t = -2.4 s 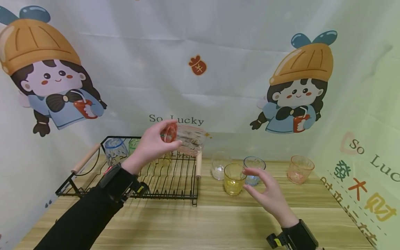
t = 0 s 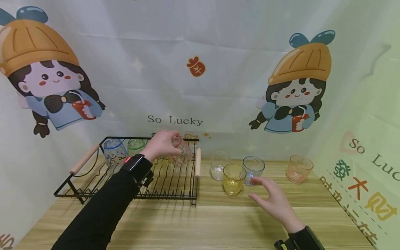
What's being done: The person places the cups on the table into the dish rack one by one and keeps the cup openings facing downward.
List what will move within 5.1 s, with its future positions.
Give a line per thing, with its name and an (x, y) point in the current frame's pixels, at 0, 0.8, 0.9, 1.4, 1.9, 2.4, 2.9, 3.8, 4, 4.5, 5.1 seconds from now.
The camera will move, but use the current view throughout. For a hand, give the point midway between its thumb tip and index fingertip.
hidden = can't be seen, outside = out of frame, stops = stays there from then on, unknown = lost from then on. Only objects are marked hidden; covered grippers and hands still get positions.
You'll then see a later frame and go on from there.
left hand: (176, 140) (180, 142) (181, 142) (181, 143) (184, 148) (185, 146) (186, 145) (187, 138) (187, 137) (187, 133) (189, 134)
right hand: (241, 183) (242, 183) (242, 183) (242, 183) (242, 183) (240, 183) (238, 181) (233, 175) stops

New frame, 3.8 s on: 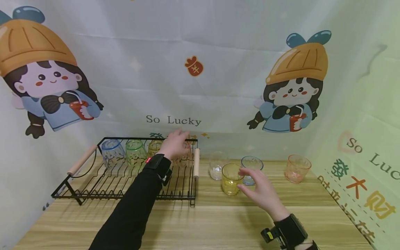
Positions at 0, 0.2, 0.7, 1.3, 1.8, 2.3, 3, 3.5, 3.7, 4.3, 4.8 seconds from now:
left hand: (186, 138) (185, 137) (185, 133) (188, 134) (190, 141) (190, 153) (191, 164) (191, 166) (192, 167) (194, 170) (196, 172)
right hand: (231, 174) (231, 174) (230, 174) (230, 175) (230, 174) (229, 173) (227, 175) (226, 175) (225, 175) (222, 176) (222, 178)

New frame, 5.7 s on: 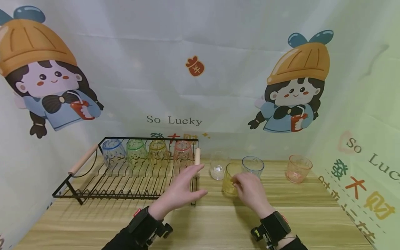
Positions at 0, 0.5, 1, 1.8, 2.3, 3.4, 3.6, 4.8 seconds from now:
yellow glass cup: (233, 179) (233, 176) (231, 170) (226, 163) (224, 162) (223, 162) (223, 162) (205, 162)
left hand: (200, 174) (202, 175) (202, 171) (206, 166) (207, 164) (207, 162) (207, 162) (189, 160)
right hand: (226, 179) (227, 177) (228, 173) (227, 170) (227, 169) (228, 169) (228, 169) (234, 166)

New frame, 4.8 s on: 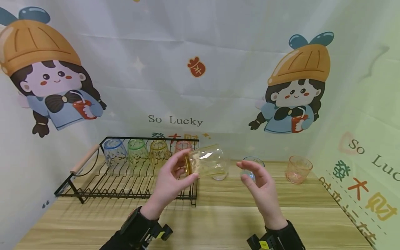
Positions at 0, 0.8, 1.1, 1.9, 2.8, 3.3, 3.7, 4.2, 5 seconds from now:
yellow glass cup: (206, 162) (187, 164) (181, 164) (167, 164) (151, 166) (142, 167) (134, 168) (123, 170) (111, 173)
left hand: (190, 160) (175, 161) (169, 161) (156, 160) (142, 158) (137, 159) (132, 160) (124, 159) (113, 162)
right hand: (234, 165) (242, 167) (244, 168) (247, 170) (252, 171) (252, 172) stops

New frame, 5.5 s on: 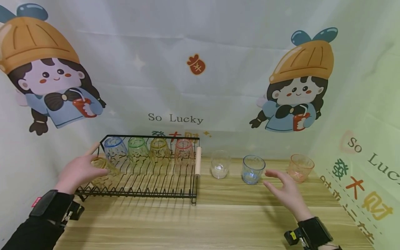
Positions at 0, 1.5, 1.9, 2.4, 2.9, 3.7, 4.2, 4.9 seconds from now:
yellow glass cup: (105, 173) (99, 175) (99, 175) stops
left hand: (108, 154) (103, 155) (105, 153) (106, 152) (107, 151) (116, 154) (128, 155) (146, 157)
right hand: (256, 173) (253, 174) (253, 173) (252, 171) (252, 170) (248, 170) (246, 169) (242, 167)

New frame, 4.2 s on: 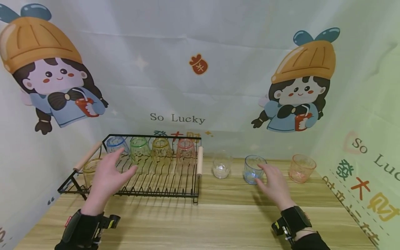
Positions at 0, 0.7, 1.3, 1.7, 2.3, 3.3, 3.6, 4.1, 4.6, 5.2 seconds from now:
blue glass cup: (254, 170) (254, 170) (254, 170) (254, 170) (254, 170) (251, 163) (246, 160) (237, 161) (229, 162) (225, 161)
left hand: (131, 155) (148, 156) (162, 156) (168, 158) (177, 159) (188, 160) (190, 160) (194, 161) (198, 163) (204, 161)
right hand: (248, 169) (244, 167) (242, 166) (242, 167) (244, 168) (244, 164) (240, 163) (233, 166) (227, 168) (225, 167)

